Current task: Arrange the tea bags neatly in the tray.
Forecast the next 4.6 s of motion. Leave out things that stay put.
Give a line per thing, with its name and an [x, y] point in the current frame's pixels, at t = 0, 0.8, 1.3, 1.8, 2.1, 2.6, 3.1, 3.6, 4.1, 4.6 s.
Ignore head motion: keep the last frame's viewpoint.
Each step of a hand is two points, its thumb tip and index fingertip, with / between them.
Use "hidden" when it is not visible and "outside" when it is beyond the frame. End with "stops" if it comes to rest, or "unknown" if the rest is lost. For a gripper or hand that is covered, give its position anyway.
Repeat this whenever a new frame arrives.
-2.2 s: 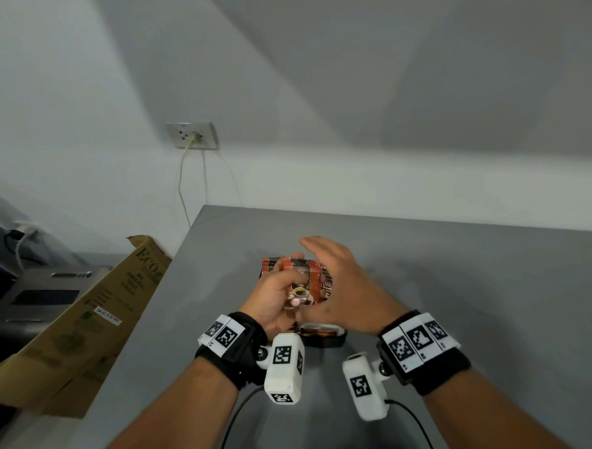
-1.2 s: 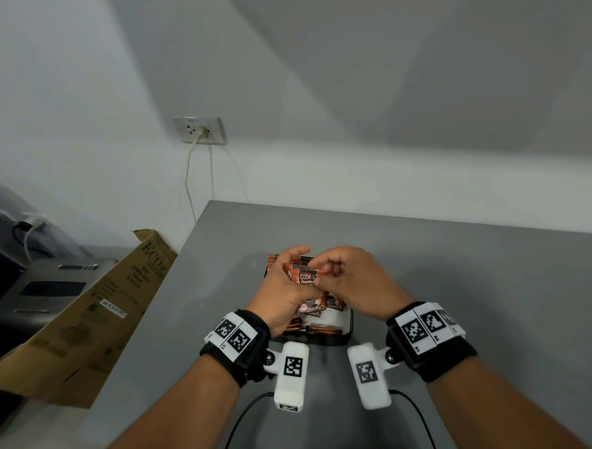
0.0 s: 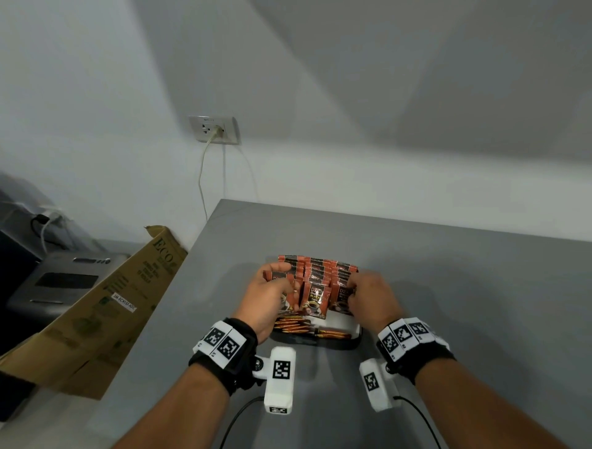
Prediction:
bunch of orange and black sachets: [287, 283] [304, 281] [286, 281] [300, 282] [266, 272] [281, 286] [249, 285] [264, 287] [287, 293] [291, 291]
left hand: [291, 294]/[292, 270] [326, 293]/[316, 266] [289, 299]/[290, 268] [317, 306]/[311, 271] [275, 282]/[276, 261] [291, 300]/[284, 272] [254, 291]/[254, 278] [257, 293]/[261, 280] [283, 309]/[295, 293] [283, 312]/[294, 299]
right hand: [357, 295]/[348, 293] [342, 279]/[338, 274] [350, 295]/[342, 291] [313, 287]/[310, 275] [329, 284]/[319, 281] [306, 283]/[304, 277] [299, 273]/[292, 274] [291, 273]/[283, 266] [351, 294]/[343, 288] [344, 301]/[344, 291]

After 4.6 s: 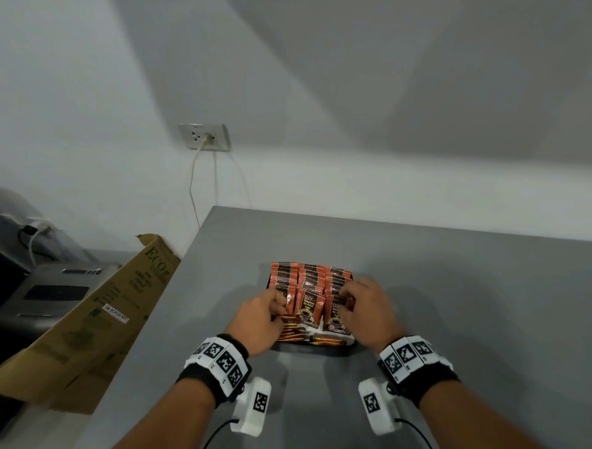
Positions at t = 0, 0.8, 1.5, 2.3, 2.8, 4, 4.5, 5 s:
stack of orange sachets with yellow labels: [292, 329] [283, 316] [295, 301] [292, 274] [312, 283] [312, 289] [297, 281] [286, 288]
few orange and black sachets: hidden hidden hidden hidden hidden [336, 287] [337, 298] [353, 297]
left hand: [277, 320]/[288, 307] [274, 323]/[275, 303] [278, 322]/[274, 295] [306, 280]/[314, 268] [323, 287]/[323, 262] [323, 295]/[320, 269] [309, 278]/[309, 262] [293, 304]/[300, 284]
right hand: [339, 307]/[338, 297] [284, 322]/[283, 307] [299, 293]/[301, 295] [300, 297]/[310, 242] [304, 298]/[307, 247] [333, 292]/[327, 280] [338, 302]/[328, 295] [360, 301]/[352, 297]

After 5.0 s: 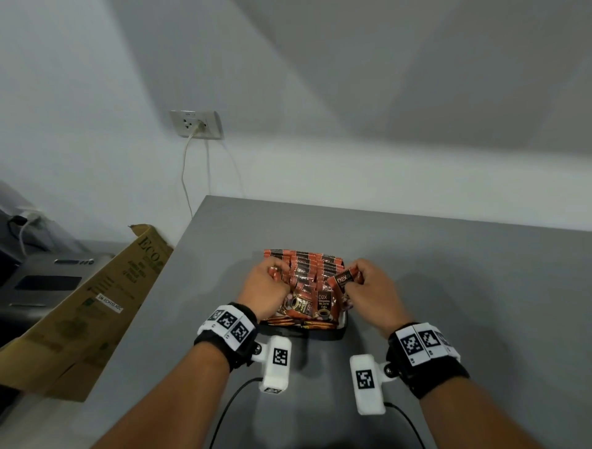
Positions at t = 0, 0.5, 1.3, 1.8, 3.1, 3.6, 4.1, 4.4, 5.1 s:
stack of orange sachets with yellow labels: [278, 274] [277, 273] [277, 272] [290, 271] [309, 281] [295, 278] [289, 271] [283, 265] [292, 271]
few orange and black sachets: [342, 281] [346, 300] [329, 263] [325, 265] [366, 282] [334, 263] [324, 266] [320, 284] [342, 269]
left hand: [284, 289]/[291, 270] [296, 299]/[316, 285] [283, 271]/[296, 255] [311, 286]/[301, 265] [308, 301]/[317, 279] [300, 271]/[313, 261] [302, 262]/[305, 264] [295, 272]/[292, 261] [285, 258]/[282, 258]
right hand: [349, 285]/[341, 281] [348, 299]/[345, 297] [328, 265]/[326, 252] [319, 259]/[319, 252] [363, 280]/[360, 270] [330, 263]/[323, 255] [320, 263]/[318, 253] [318, 293]/[315, 286] [343, 266]/[335, 255]

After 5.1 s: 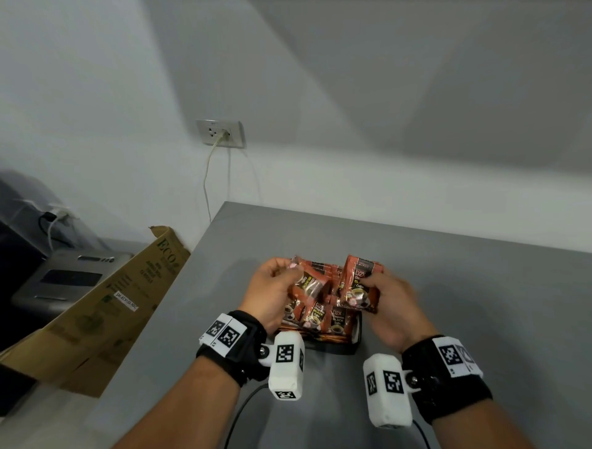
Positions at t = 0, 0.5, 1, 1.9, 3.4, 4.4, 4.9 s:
stack of orange sachets with yellow labels: [309, 282] [329, 281] [317, 284] [286, 293] [283, 289] [277, 288] [263, 288]
left hand: [302, 269]/[299, 269] [313, 269]/[329, 269] [327, 282]/[336, 275] [293, 291]/[296, 271] [294, 286]/[294, 265] [288, 287]/[285, 271] [276, 300]/[274, 278]
right hand: [361, 280]/[353, 268] [334, 279]/[337, 263] [315, 314]/[305, 248] [317, 330]/[335, 347] [354, 283]/[350, 284] [322, 285]/[317, 280] [325, 306]/[314, 301]

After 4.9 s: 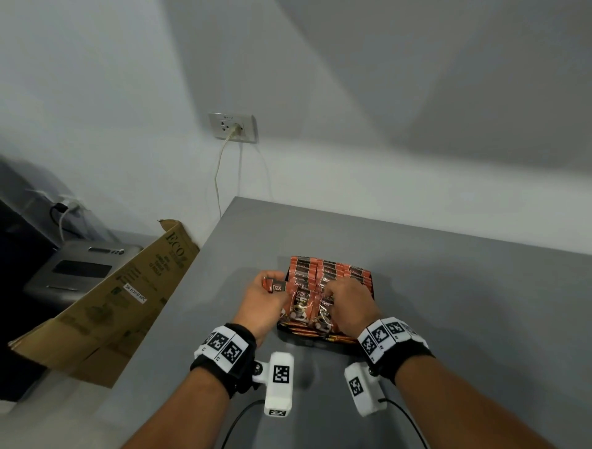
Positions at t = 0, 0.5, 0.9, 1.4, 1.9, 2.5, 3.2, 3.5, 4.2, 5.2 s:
stack of orange sachets with yellow labels: [275, 286] [257, 277] [264, 289] [293, 285] [311, 299] [299, 305] hidden hidden hidden hidden
small bunch of orange sachets: [305, 331] [305, 331] [305, 331] [305, 331] [305, 331] [305, 331] [306, 304] [306, 288] [333, 307] [337, 297]
left hand: [288, 299]/[286, 277] [269, 285]/[272, 271] [276, 296]/[269, 280] [296, 293]/[307, 278] [310, 302]/[312, 291] [294, 338]/[300, 307] [297, 298]/[302, 295] [301, 287]/[296, 284] [339, 292]/[349, 289] [354, 295]/[346, 274]
right hand: [336, 306]/[326, 300] [315, 280]/[306, 280] [314, 297]/[299, 297] [353, 290]/[351, 284] [353, 315]/[350, 305] [336, 302]/[328, 304] [344, 334]/[337, 335] [354, 288]/[355, 281] [327, 331]/[321, 261] [351, 289]/[349, 284]

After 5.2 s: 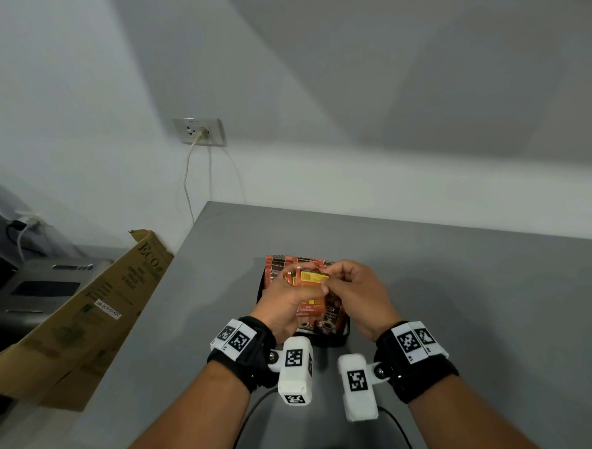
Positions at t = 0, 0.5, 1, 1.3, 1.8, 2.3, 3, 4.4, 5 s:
small bunch of orange sachets: [310, 291] [302, 282] [299, 287] [294, 308] [294, 298] [293, 300] [293, 301] [287, 303] [298, 299]
orange sachets with cup picture: hidden hidden [330, 286] [326, 286] [326, 305] [334, 302] [330, 298] [349, 296] [349, 299]
left hand: [325, 287]/[317, 268] [314, 287]/[312, 266] [316, 285]/[314, 270] [306, 283]/[308, 284] [308, 304]/[306, 278] [303, 292]/[301, 282] [299, 294]/[308, 277] [287, 295]/[300, 281] [295, 287]/[298, 285]
right hand: [323, 282]/[320, 277] [320, 284]/[324, 266] [321, 287]/[312, 277] [327, 294]/[318, 283] [325, 305]/[312, 292] [330, 292]/[320, 285] [332, 289]/[326, 278] [352, 286]/[344, 276] [345, 292]/[340, 281]

